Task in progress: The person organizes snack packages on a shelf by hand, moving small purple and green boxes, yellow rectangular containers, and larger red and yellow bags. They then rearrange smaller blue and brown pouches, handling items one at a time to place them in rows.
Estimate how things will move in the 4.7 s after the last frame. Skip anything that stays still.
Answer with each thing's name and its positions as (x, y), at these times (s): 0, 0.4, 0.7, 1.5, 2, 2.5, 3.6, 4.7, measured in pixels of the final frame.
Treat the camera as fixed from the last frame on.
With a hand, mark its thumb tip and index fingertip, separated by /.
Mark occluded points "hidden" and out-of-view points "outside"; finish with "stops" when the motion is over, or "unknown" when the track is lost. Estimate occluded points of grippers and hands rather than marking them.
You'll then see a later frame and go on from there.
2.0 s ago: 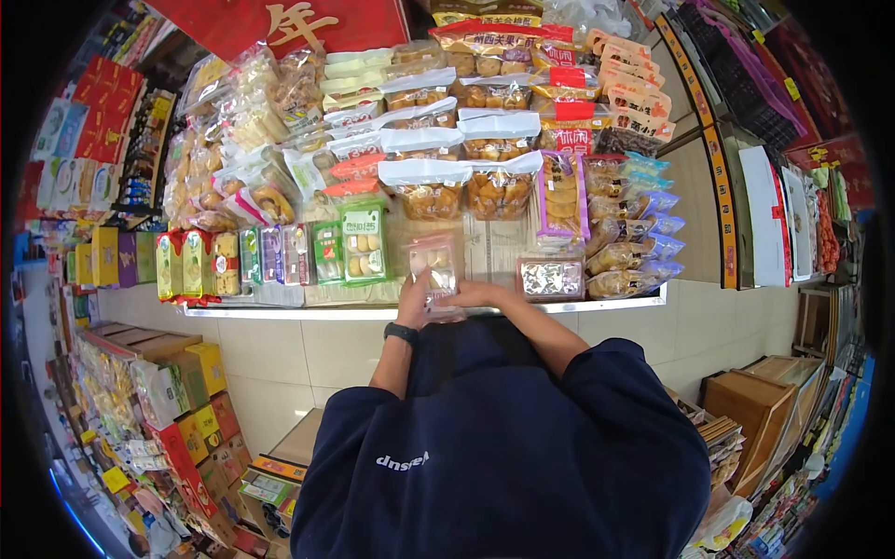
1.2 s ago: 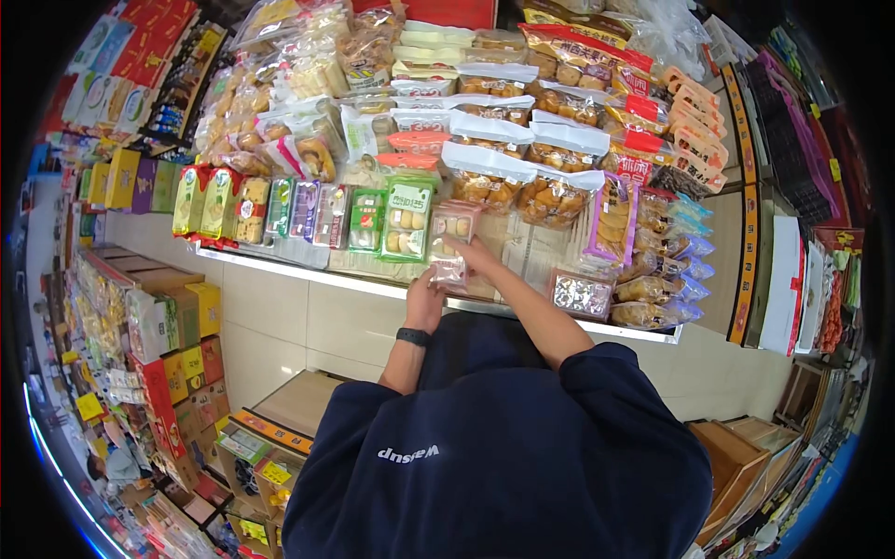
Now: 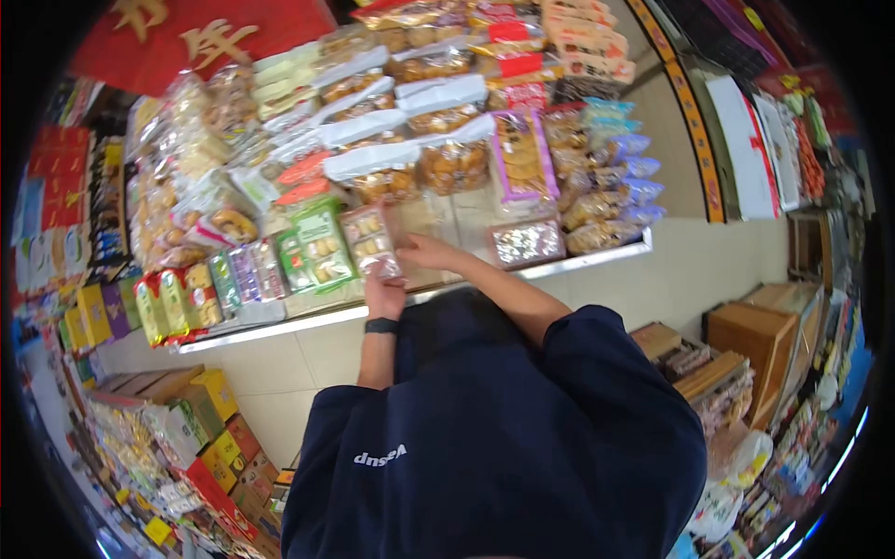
pink pastry box: (526, 242) (521, 242) (518, 246) (387, 232) (366, 236) stops
purple-edged yellow cake tray: (523, 157) (523, 157) (523, 157) (523, 157) (523, 157) (523, 157) (536, 176) (423, 242)
left hand: (379, 260)/(382, 259) (376, 251)/(375, 257) (374, 258)/(382, 259) (326, 284)/(325, 295) (340, 269)/(292, 267) (340, 266)/(294, 261) (401, 269)/(370, 244) (436, 294)/(419, 278)
right hand: (396, 253)/(405, 240) (534, 251)/(532, 223) (522, 255)/(520, 230) (390, 227)/(397, 220) (377, 233)/(383, 234) (374, 232)/(377, 220) (516, 213)/(557, 171) (506, 185)/(537, 153)

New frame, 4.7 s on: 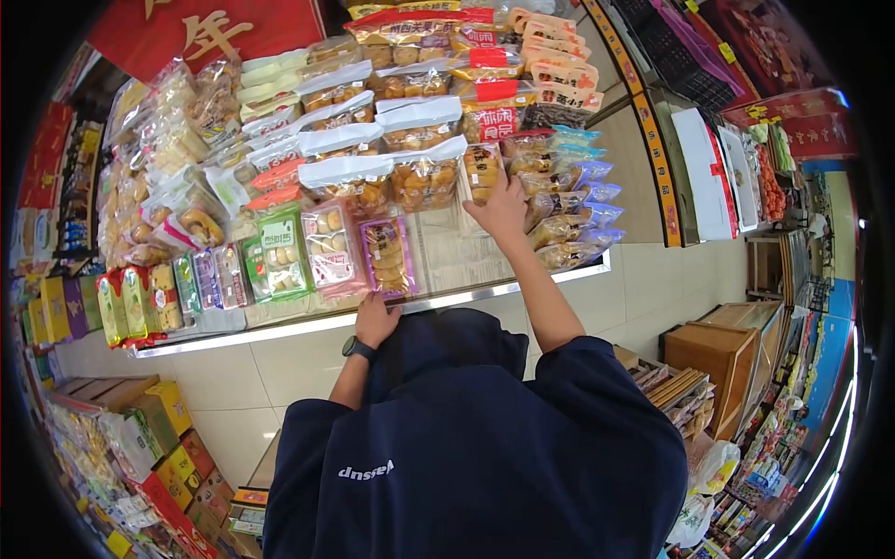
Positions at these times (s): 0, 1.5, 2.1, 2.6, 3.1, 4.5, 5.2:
purple-edged yellow cake tray: (482, 175) (387, 259) hidden hidden hidden hidden hidden
purple-edged yellow cake tray: hidden (479, 179) (390, 253) (383, 257) (385, 257) hidden hidden
purple-edged yellow cake tray: hidden hidden (474, 197) (474, 197) (477, 186) (384, 253) hidden
purple-edged yellow cake tray: hidden hidden hidden hidden hidden (475, 190) (379, 242)
left hand: (399, 309)/(382, 292) (386, 306)/(374, 295) (386, 309)/(375, 295) (384, 306)/(376, 301) (381, 306)/(377, 297) (370, 304)/(367, 298) (364, 294)/(366, 301)
right hand: (473, 203)/(505, 174) (464, 205)/(499, 171) (383, 285)/(411, 240) (374, 277)/(402, 240) (457, 215)/(493, 185) (456, 223)/(491, 193) (372, 278)/(408, 231)

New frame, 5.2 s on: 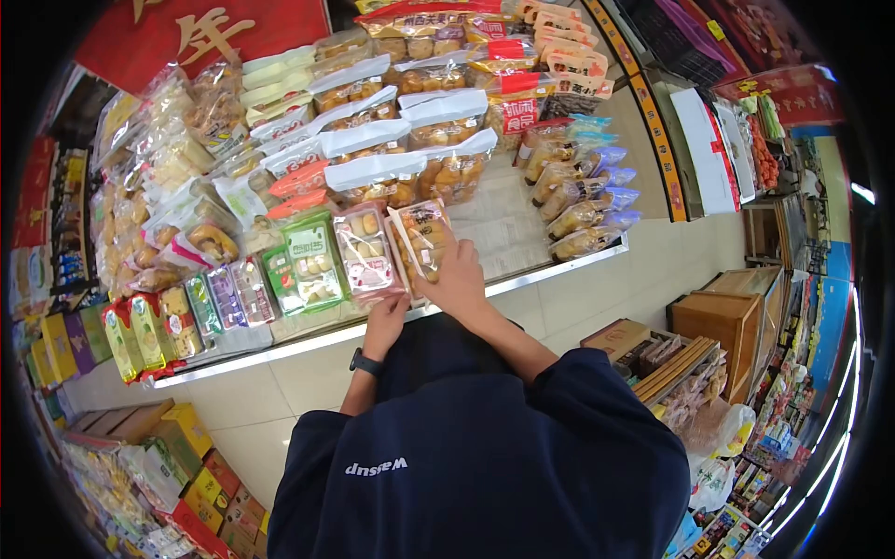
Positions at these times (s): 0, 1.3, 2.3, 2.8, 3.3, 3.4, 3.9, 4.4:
brown-label pastry pouch: (579, 245) (592, 241) (500, 252) (495, 254) (532, 247) stops
brown-label pastry pouch: (573, 219) (573, 219) (573, 219) (573, 219) (573, 219) (578, 217) (545, 240) (490, 254)
left hand: (405, 296)/(406, 302) (592, 253)/(587, 233) (498, 279)/(493, 278) (476, 273)/(470, 277) (597, 224)/(598, 213) (598, 214)/(598, 206) (559, 244)/(556, 245) (497, 277)/(493, 284)
right hand: (419, 279)/(452, 229) (617, 244)/(616, 233) (579, 262)/(566, 248) (592, 244)/(584, 231) (599, 258)/(590, 245) (601, 260)/(592, 246) (593, 261)/(584, 247) (593, 209)/(590, 191)

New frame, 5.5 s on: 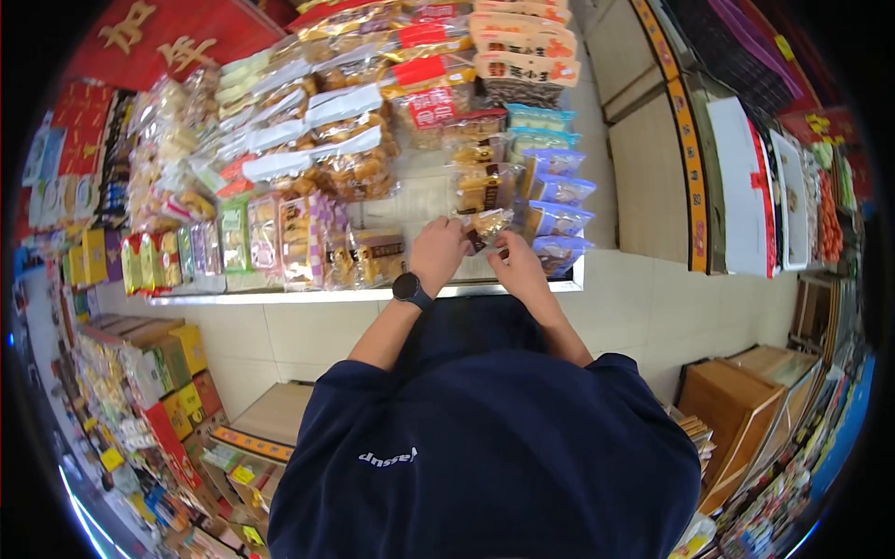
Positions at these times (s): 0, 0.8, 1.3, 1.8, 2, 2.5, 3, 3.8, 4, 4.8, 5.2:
brown-label pastry pouch: (484, 229) (396, 252) (396, 252) (396, 251) (387, 252) stops
brown-label pastry pouch: (484, 189) (484, 189) (472, 188) (446, 252) (421, 256) (426, 252) (418, 254) stops
brown-label pastry pouch: (477, 152) (477, 152) (477, 152) (477, 152) (477, 152) (477, 152) (477, 152) (455, 251) (447, 257) (440, 254) (440, 254)
red-topped pastry pouch: (473, 130) (473, 130) (473, 130) (473, 130) (473, 130) (473, 130) (473, 130) (473, 130) (473, 130) (480, 133) (490, 156)
left hand: (465, 243)/(460, 232) (385, 282)/(381, 281) (376, 284)/(373, 283) (378, 282)/(370, 280) (378, 281)/(368, 279) (387, 257)/(379, 251) (468, 150)/(474, 130) (444, 253)/(435, 254) (443, 269)/(431, 264) (465, 123)/(456, 119) (479, 156)/(471, 159)
right hand: (490, 255)/(499, 237) (409, 291)/(412, 244) (487, 176)/(489, 162) (435, 253)/(434, 250) (412, 267)/(411, 263) (437, 261)/(448, 221) (436, 271)/(453, 227) (473, 243)/(480, 233) (460, 248)/(468, 236) (487, 266)/(490, 252) (525, 284)/(524, 272)

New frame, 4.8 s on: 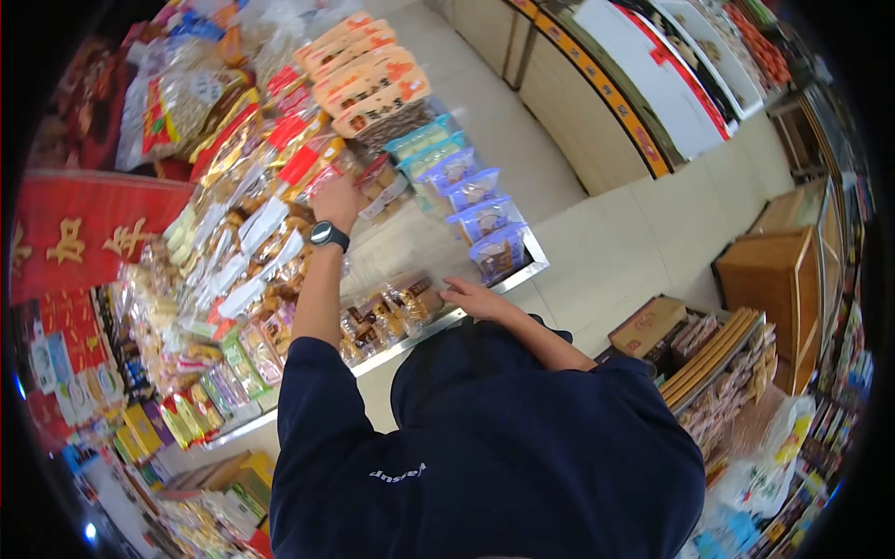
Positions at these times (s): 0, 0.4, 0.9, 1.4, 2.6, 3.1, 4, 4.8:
red-topped pastry pouch: (376, 186) (376, 210) (423, 286) (411, 294) stops
violet-blue snack pouch: (499, 253) (499, 253) (496, 252) (497, 254) (329, 254) (328, 252) (308, 257) (308, 257)
violet-blue snack pouch: (484, 221) (484, 221) (484, 221) (484, 221) (482, 228) (483, 229) (427, 236) (340, 242)
left hand: (356, 186)/(349, 187) (367, 216)/(364, 221) (433, 303)/(427, 312) (456, 271)/(445, 265) (322, 260)/(320, 268) (319, 264)/(309, 267) (394, 256)/(388, 255) (323, 260)/(319, 264)
right hand: (442, 294)/(445, 279) (485, 292)/(483, 280) (494, 272)/(495, 269) (524, 245)/(518, 240) (496, 239)/(493, 233) (497, 239)/(495, 224) (490, 273)/(491, 259) (471, 196)/(470, 187)

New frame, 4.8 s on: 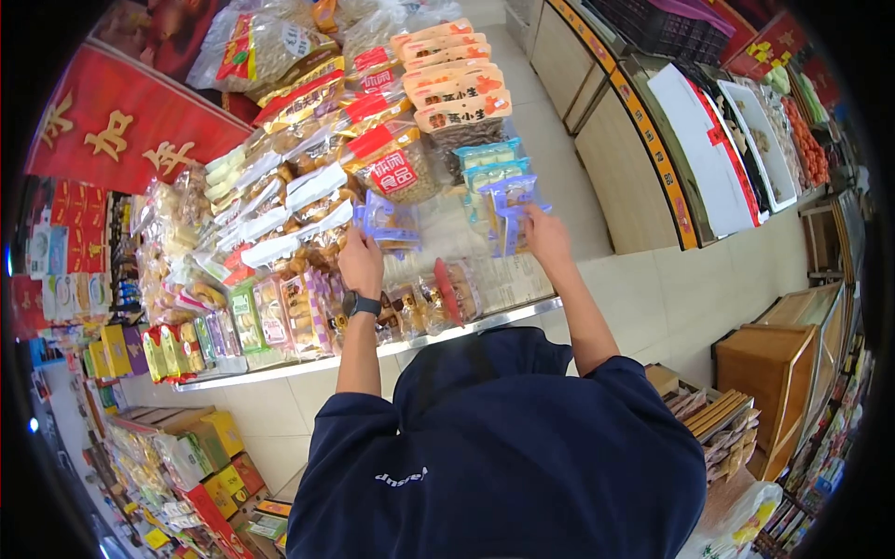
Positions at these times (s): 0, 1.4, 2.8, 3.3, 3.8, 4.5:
violet-blue snack pouch: (517, 226) (411, 216) stops
violet-blue snack pouch: (509, 193) (502, 208) (436, 203) stops
turquoise snack pouch: (496, 175) (496, 175) (478, 203) (461, 222) (467, 221) (464, 200)
turquoise snack pouch: (487, 154) (487, 154) (487, 154) (485, 167) (492, 173) (491, 190)
left hand: (371, 237)/(365, 239) (381, 240)/(368, 235) (386, 262)/(372, 254) (417, 262)/(405, 250) (455, 238)/(446, 244) (467, 216)/(458, 223)
right hand: (525, 219)/(526, 210) (500, 203)/(500, 198) (485, 208)/(482, 207) (491, 177)/(480, 159) (502, 167)/(502, 162) (502, 194)/(493, 189)

